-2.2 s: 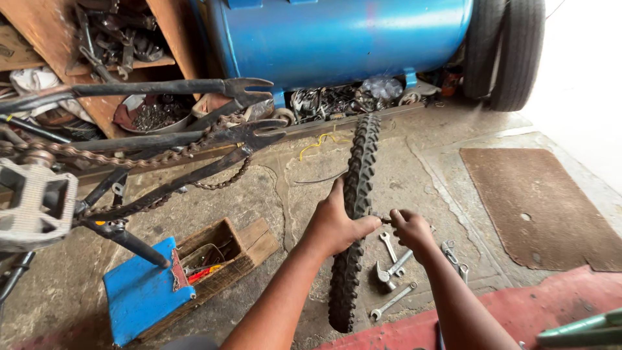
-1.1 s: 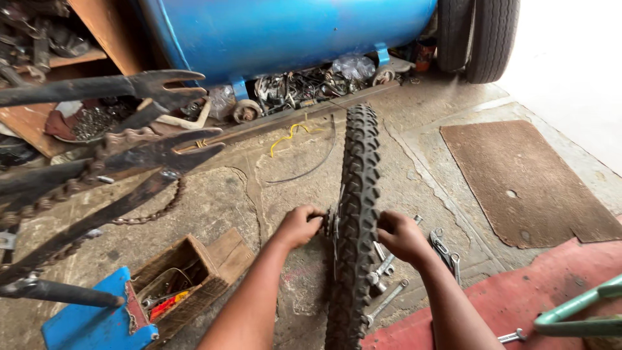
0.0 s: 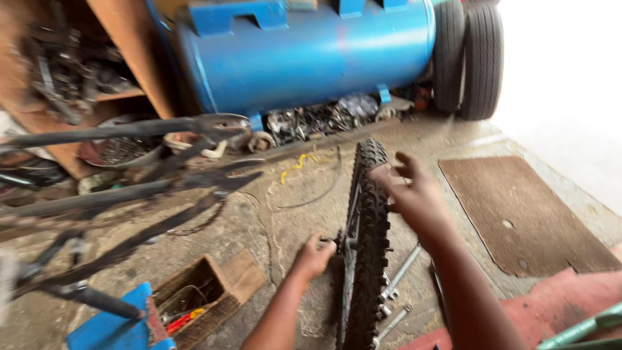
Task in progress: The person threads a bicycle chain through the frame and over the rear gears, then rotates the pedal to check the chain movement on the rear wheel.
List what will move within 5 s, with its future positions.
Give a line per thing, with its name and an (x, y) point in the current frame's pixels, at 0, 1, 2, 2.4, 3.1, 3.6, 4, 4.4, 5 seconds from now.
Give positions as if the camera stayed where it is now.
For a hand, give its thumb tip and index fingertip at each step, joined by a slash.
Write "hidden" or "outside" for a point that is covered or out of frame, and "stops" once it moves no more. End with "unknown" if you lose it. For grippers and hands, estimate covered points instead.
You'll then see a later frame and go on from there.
rear bicycle wheel with knobby black tire: (363, 245) (397, 217) (522, 90) (498, 82) (295, 88) (213, 56) (210, 48) (201, 52) (215, 75)
rusty bicycle chain: (87, 222) (76, 220) (39, 221) (72, 185) outside outside outside outside (33, 333)
left hand: (332, 243)/(320, 232) (185, 238)/(159, 217) (240, 162)/(233, 149) (235, 180)/(255, 170) (267, 177)/(263, 143) (286, 127)/(278, 101) (267, 123)/(225, 84) (261, 129)/(174, 126) (223, 133)/(158, 113)
right hand: (376, 178)/(396, 163) (432, 142)/(447, 91) outside outside outside unknown

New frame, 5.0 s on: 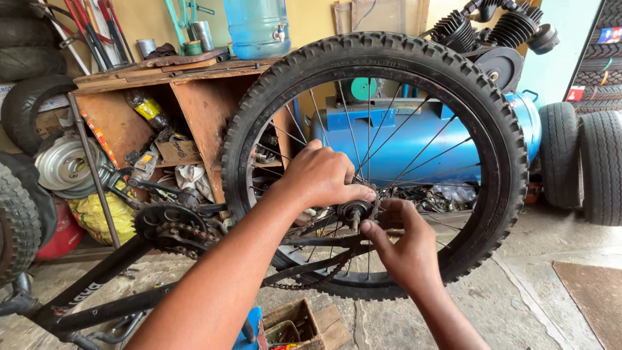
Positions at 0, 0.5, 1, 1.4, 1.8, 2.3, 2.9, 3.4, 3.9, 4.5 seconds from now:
rear bicycle wheel with knobby black tire: (371, 175) (373, 176) (392, 179) (397, 175) (402, 184) (402, 189) (401, 189) (421, 172) (419, 176) (398, 190)
rusty bicycle chain: (277, 284) (289, 279) (293, 278) (272, 250) stops
left hand: (373, 205)/(338, 190) (364, 220)/(340, 192) (391, 219)/(370, 191) (355, 159)/(344, 128) (320, 222)/(298, 196) (307, 270)/(313, 271) (331, 266)/(336, 278) (323, 156)/(280, 122) (337, 150)/(306, 127) (336, 157)/(305, 126)
right hand: (365, 225)/(383, 207) (387, 223)/(393, 208) (402, 194)/(431, 182) (429, 183)/(453, 159) (431, 187)/(443, 167) (436, 189)/(445, 174) (428, 181)/(436, 164) (443, 162)/(450, 143) (439, 175)/(446, 157) (428, 186)/(432, 172)

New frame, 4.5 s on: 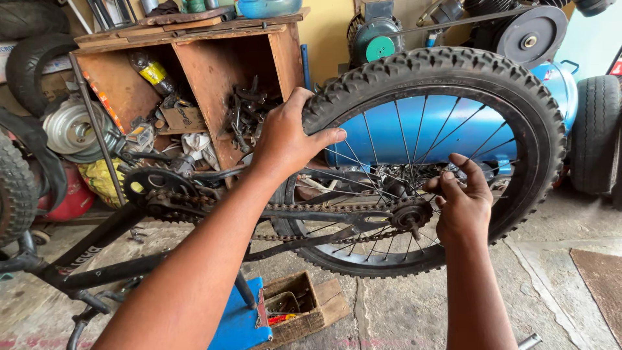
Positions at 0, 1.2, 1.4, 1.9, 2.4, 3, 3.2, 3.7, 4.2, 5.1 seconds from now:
rear bicycle wheel with knobby black tire: (413, 175) (395, 185) (390, 185) (405, 178) (387, 178) (375, 175) (375, 176) (385, 185) (401, 183) (385, 184)
left hand: (346, 135)/(313, 99) (400, 258)/(371, 204) (395, 250)/(367, 209) (361, 263)/(346, 234) (348, 248)/(335, 232) (354, 254)/(337, 229) (348, 249)/(337, 227) (345, 190)/(345, 161) (364, 190)/(390, 174) (371, 192)/(386, 182)
right hand: (446, 172)/(452, 157) (411, 175)/(415, 161) (408, 173)/(411, 157) (421, 169)/(425, 151) (413, 168)/(416, 153) (393, 165)/(392, 154) (383, 167)/(381, 156) (389, 166)/(385, 157) (397, 164)/(391, 157) (395, 164)/(388, 160)

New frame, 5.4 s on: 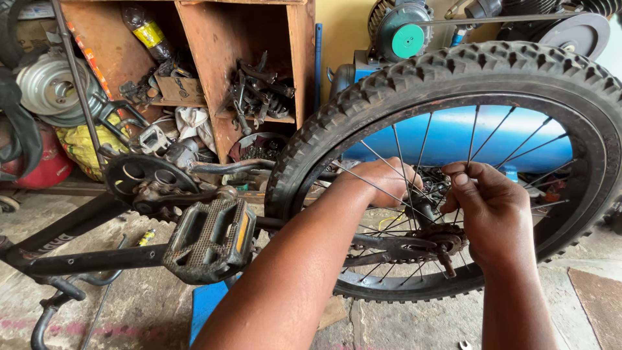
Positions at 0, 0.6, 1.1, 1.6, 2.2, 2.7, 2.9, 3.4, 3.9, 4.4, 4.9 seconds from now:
rear bicycle wheel with knobby black tire: (437, 194) (437, 196) (430, 190) (431, 194) (431, 193) (428, 192) (429, 195) (428, 190) (427, 192) (422, 195) (431, 192)
left hand: (398, 198)/(417, 190) (407, 192)/(425, 191) (396, 196)/(414, 195) (398, 195)/(419, 193) (393, 198)/(425, 188) (409, 196)/(425, 195) (419, 193)/(409, 199) (392, 197)/(409, 201) (389, 192)/(414, 197) (385, 196)/(417, 196) (389, 207)/(419, 198)
right hand: (454, 176)/(446, 170) (456, 182)/(448, 174) (447, 183)/(438, 177) (447, 183)/(437, 177) (457, 189)/(448, 182) (452, 185)/(443, 180) (450, 186)/(441, 180) (442, 184)/(431, 181) (480, 244)/(457, 251) (451, 280)/(390, 258) (458, 278)/(397, 263)

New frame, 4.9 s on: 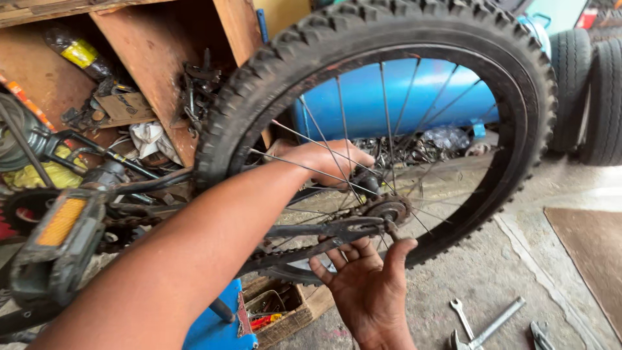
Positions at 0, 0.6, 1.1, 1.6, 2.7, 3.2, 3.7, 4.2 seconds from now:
rear bicycle wheel with knobby black tire: (374, 160) (376, 164) (376, 163) (390, 164) (381, 160) (374, 159) (372, 150) (372, 150)
rusty bicycle chain: (292, 243) (292, 243) (292, 243) (292, 243) (292, 243) (292, 243) (292, 243) (143, 272)
left hand: (344, 184)/(372, 169) (352, 180)/(364, 177) (335, 174)/(368, 166) (345, 173)/(318, 158) (241, 189)/(185, 174) (210, 183)/(135, 133) (132, 289)/(103, 258) (30, 249)/outside
right hand: (414, 242)/(353, 240) (400, 241)/(349, 235) (383, 249)/(350, 258) (541, 176)/(584, 172) (574, 178)/(537, 176) (519, 175)/(508, 180) (257, 233)/(257, 216) (131, 229)/(155, 212)

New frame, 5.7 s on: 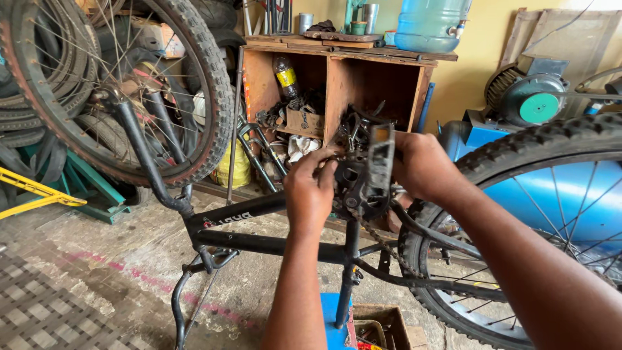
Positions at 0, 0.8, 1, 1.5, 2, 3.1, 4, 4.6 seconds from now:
rear bicycle wheel with knobby black tire: (554, 243) (554, 243) (554, 243) (554, 243) (554, 243) (554, 243) (559, 253) (593, 266)
rusty bicycle chain: (384, 243) (385, 240) (385, 243) (424, 236) (417, 254) (418, 256) (434, 231) (439, 236)
gray bicycle pedal with crank: (379, 163) (358, 156) (323, 149) (383, 175) (359, 162) (367, 160) (266, 182) (266, 179)
left hand: (332, 164)/(330, 153) (326, 169)/(323, 160) (317, 179)/(315, 171) (332, 168)/(333, 159) (328, 168)/(327, 160) (317, 154)/(313, 146) (326, 218)/(325, 218) (348, 227)/(351, 240)
right hand: (385, 163)/(384, 154) (388, 181)/(383, 161) (387, 170)/(389, 157) (406, 324)/(415, 305) (459, 296)/(453, 296) (397, 164)/(405, 163) (504, 171)/(505, 155) (543, 224)/(554, 184)

